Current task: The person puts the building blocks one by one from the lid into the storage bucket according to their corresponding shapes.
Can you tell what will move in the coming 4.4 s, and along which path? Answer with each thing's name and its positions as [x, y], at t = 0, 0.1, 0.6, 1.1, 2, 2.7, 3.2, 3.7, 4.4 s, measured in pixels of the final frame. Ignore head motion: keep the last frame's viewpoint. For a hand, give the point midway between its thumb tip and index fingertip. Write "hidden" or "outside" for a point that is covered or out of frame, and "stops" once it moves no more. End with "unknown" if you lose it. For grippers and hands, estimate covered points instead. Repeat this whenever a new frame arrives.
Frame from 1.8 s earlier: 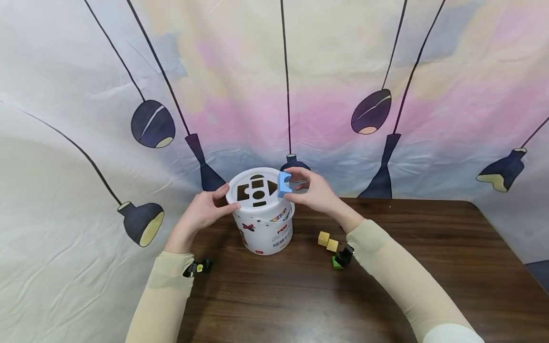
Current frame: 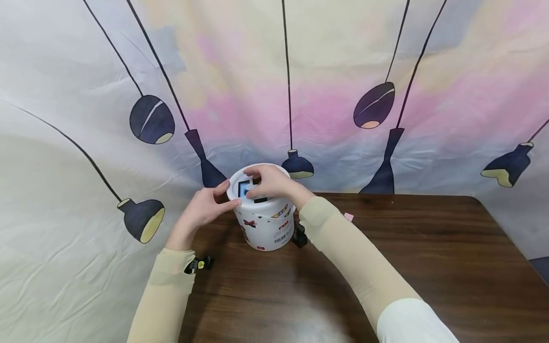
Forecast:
right hand: [237, 183] [240, 181] [259, 172] [288, 172] [335, 198] [355, 217] [345, 216] stops

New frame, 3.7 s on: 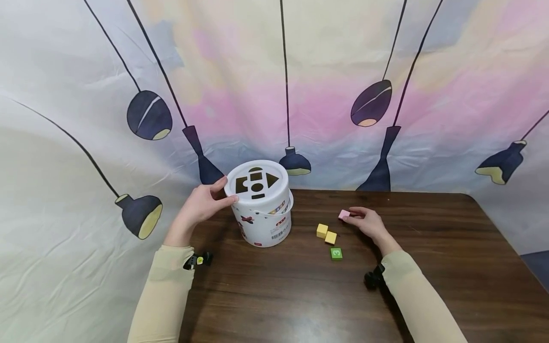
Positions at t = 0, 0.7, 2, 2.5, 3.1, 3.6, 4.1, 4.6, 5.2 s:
pink block: [344, 215] [344, 215] [347, 216] [352, 211] [336, 186] [296, 173] [274, 162] [261, 162] [255, 164]
right hand: [340, 214] [340, 216] [343, 216] [347, 209] [332, 183] [289, 171] [266, 160] [253, 159] [246, 161]

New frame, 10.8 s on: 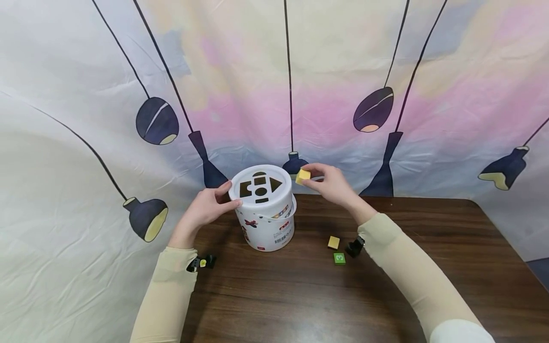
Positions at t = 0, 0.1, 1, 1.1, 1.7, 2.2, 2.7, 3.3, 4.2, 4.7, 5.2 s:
yellow cube block: [303, 177] [298, 175] [268, 173] [267, 173] [263, 175] [262, 176] [260, 177] [260, 178] hidden hidden hidden
right hand: [294, 176] [289, 174] [258, 170] [257, 170] [252, 172] [252, 173] [250, 173] [250, 176] [268, 170] [312, 198] [328, 237]

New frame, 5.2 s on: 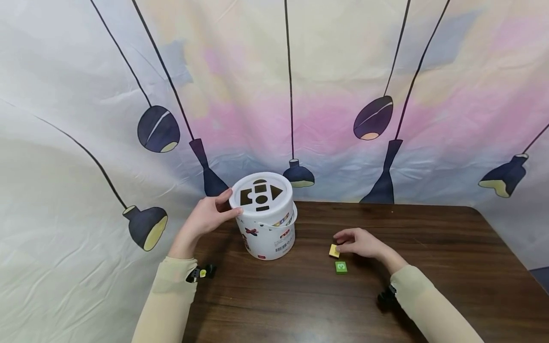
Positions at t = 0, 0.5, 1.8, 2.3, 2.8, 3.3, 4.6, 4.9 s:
yellow half-round block: [335, 251] [334, 249] [338, 239] [334, 212] [310, 194] [289, 178] [268, 173] [264, 174]
right hand: [329, 244] [326, 251] [330, 240] [327, 211] [302, 191] [281, 177] [260, 171] [255, 172]

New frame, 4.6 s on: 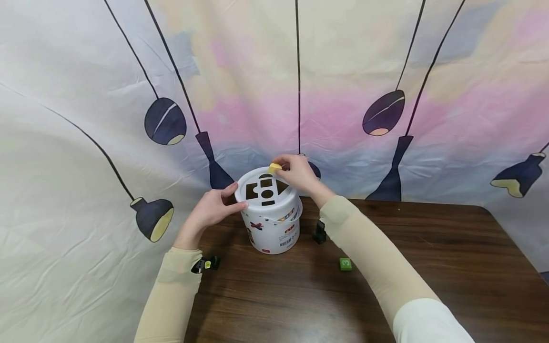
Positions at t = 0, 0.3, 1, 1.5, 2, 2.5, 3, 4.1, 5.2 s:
right hand: [266, 166] [261, 167] [257, 170] [258, 169] [265, 169] [279, 174] [305, 184] [339, 257] [339, 261]

